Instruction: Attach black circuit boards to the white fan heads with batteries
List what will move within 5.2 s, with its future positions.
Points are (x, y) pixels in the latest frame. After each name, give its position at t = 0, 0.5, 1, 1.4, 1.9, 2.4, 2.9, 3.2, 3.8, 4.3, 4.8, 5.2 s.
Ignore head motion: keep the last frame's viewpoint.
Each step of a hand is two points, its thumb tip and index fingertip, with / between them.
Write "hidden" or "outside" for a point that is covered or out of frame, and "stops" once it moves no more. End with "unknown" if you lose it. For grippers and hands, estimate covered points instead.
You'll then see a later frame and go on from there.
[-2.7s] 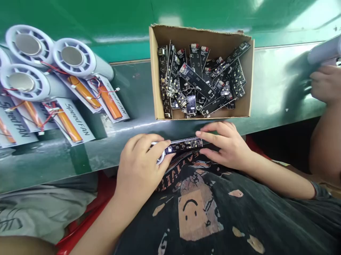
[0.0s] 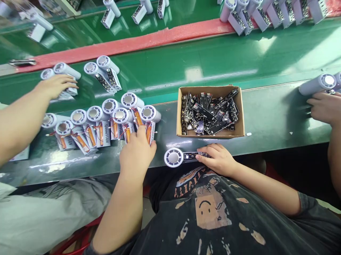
white fan with black circuit board: (184, 157) (186, 155) (185, 155) (186, 161) (260, 110) (257, 105) (257, 105) (257, 105) (257, 105) hidden hidden hidden
white fan head with orange battery: (150, 123) (150, 133) (150, 136) (151, 138) (157, 139) (170, 141) (169, 147) (172, 149) (170, 150) (170, 149) (168, 156) (167, 157)
black circuit board: hidden hidden hidden hidden hidden hidden (176, 168) (165, 175) (168, 162) (164, 178) (162, 177) (155, 186)
left hand: (153, 140)/(144, 128) (159, 145)/(147, 137) (156, 151)/(143, 139) (134, 154)/(128, 143) (151, 140)/(166, 135) (162, 147)/(162, 132) (167, 170)/(172, 167) (153, 175)/(159, 178) (160, 161)/(166, 164) (156, 180)/(158, 178) (158, 181)/(152, 176) (149, 180)/(150, 184)
right hand: (201, 158)/(195, 157) (198, 159)/(193, 152) (200, 157)/(197, 157) (204, 160)/(196, 155) (260, 120)/(265, 113) (212, 117)/(210, 108) (181, 165)/(177, 162) (196, 159)/(187, 152) (177, 152)/(174, 154) (174, 150)/(177, 146) (176, 155)/(173, 158) (176, 156)/(173, 158)

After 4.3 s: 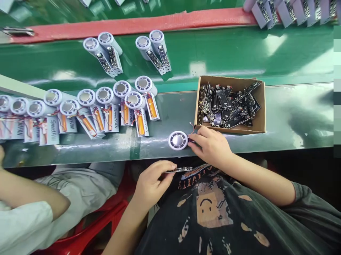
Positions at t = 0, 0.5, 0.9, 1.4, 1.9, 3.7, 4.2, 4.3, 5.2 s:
white fan head with orange battery: (183, 141) (182, 148) (181, 148) (179, 139) (182, 139) (181, 140) (186, 146) (186, 146) (183, 143)
black circuit board: (179, 169) (178, 168) (173, 177) (177, 159) (168, 158) (180, 154) (175, 159) stops
left hand: (170, 171)/(173, 169) (173, 172)/(168, 166) (168, 170)/(166, 174) (181, 154)/(184, 152) (178, 152)/(179, 153) (180, 156)/(184, 150) (181, 162)/(180, 150) (180, 160)/(180, 149) (182, 158)/(181, 152)
right hand: (189, 142)/(190, 139) (191, 147)/(188, 150) (191, 149)/(188, 150) (185, 151)/(188, 156) (180, 151)/(185, 154) (182, 148)/(187, 155) (195, 153)/(188, 152) (194, 156)/(188, 158) (187, 153)/(180, 153)

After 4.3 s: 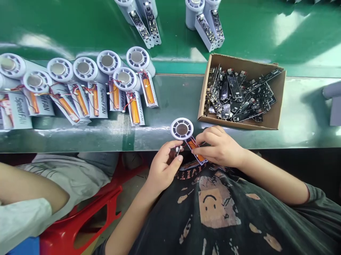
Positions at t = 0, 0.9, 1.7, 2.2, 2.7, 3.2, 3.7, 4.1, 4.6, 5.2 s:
black circuit board: (177, 150) (179, 152) (180, 154) (180, 152) (184, 150) (184, 150) (179, 150) (180, 152) (182, 151) (185, 152)
left hand: (181, 155)/(181, 142) (184, 153)/(183, 146) (185, 152)/(185, 148) (185, 152)/(181, 146) (186, 152)/(185, 146) (188, 150)/(184, 146) (183, 152)/(180, 145) (184, 155)/(181, 147) (186, 154)/(182, 147) (189, 155)/(186, 148)
right hand: (197, 151)/(190, 152) (190, 148)/(182, 148) (188, 149)/(189, 152) (187, 146)/(189, 149) (187, 144)/(193, 150) (188, 144)/(189, 148) (211, 142)/(200, 139) (198, 152)/(195, 150) (193, 147)/(190, 148) (192, 145)/(194, 153)

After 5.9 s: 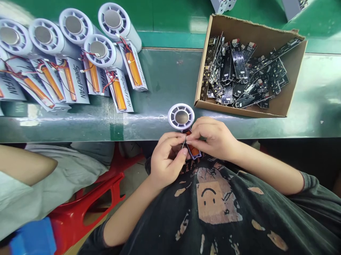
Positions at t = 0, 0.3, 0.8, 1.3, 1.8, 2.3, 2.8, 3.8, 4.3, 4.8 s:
white fan head with orange battery: (185, 128) (186, 129) (189, 129) (191, 124) (191, 124) (189, 124) (185, 131) (183, 128) (182, 127) (180, 125)
black circuit board: (184, 144) (184, 143) (202, 141) (202, 149) (198, 145) (196, 141) (197, 136) (194, 133) (195, 131) (194, 129)
left hand: (186, 149)/(188, 141) (185, 149)/(187, 139) (177, 152)/(180, 132) (190, 140)/(196, 130) (191, 138)/(191, 136) (186, 137)/(188, 137) (182, 131)/(183, 134) (179, 146)/(181, 137) (182, 139)/(181, 130) (175, 125)/(166, 117)
right hand: (186, 139)/(192, 145) (188, 138)/(199, 136) (197, 150)/(192, 150) (194, 154)/(190, 150) (190, 148)/(192, 152) (193, 145)/(197, 146) (195, 138)/(198, 140) (194, 135)/(196, 139) (193, 133)/(195, 136) (193, 132)/(195, 135)

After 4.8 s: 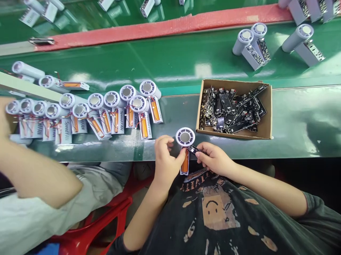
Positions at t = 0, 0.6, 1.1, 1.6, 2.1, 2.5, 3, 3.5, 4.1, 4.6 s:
black circuit board: (196, 151) (197, 152) (196, 154) (195, 150) (196, 152) (196, 151) (196, 152) (196, 150) (197, 148) (203, 152)
left hand: (181, 148)/(174, 142) (180, 160)/(184, 154) (178, 163)/(186, 155) (180, 153)/(184, 148) (178, 156)/(185, 148) (179, 158)/(185, 148) (179, 162)/(185, 152) (177, 160)/(186, 151) (176, 146)/(187, 132) (179, 150)/(177, 140)
right hand: (195, 154)/(197, 156) (195, 155)/(196, 156) (195, 156)/(195, 158) (195, 154)/(194, 153) (195, 155)/(194, 154) (195, 155)/(194, 154) (195, 155)/(194, 154) (196, 153)/(194, 154) (195, 150)/(197, 152) (206, 153)/(198, 150)

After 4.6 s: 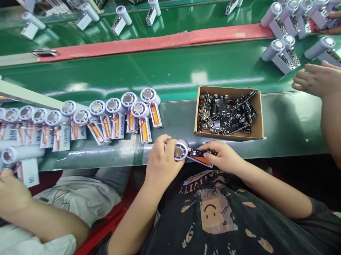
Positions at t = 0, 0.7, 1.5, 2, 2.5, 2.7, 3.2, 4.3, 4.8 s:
white fan head with orange battery: (189, 154) (190, 154) (192, 155) (194, 154) (194, 154) (194, 155) (196, 155) (223, 153) (286, 130)
black circuit board: (201, 153) (200, 153) (199, 154) (205, 154) (203, 153) (203, 154) (204, 154) (235, 157) (290, 138)
white fan head with orange battery: (152, 106) (152, 106) (152, 106) (152, 106) (152, 106) (152, 106) (152, 106) (156, 107) (170, 126)
white fan head with orange battery: (142, 120) (142, 120) (142, 120) (142, 120) (142, 120) (142, 120) (142, 120) (141, 114) (153, 130)
left hand: (178, 152)/(176, 142) (185, 156)/(183, 138) (192, 156)/(192, 151) (192, 156)/(192, 152) (193, 156)/(192, 151) (192, 156)/(192, 151) (191, 156)/(191, 148) (167, 122)/(157, 118) (172, 137)/(168, 128)
right hand: (204, 154)/(196, 151) (206, 155)/(197, 149) (201, 156)/(195, 152) (210, 158)/(203, 155) (209, 158)/(202, 155) (210, 159)/(202, 155) (206, 159)/(199, 154) (233, 158)/(229, 149) (283, 140)/(286, 131)

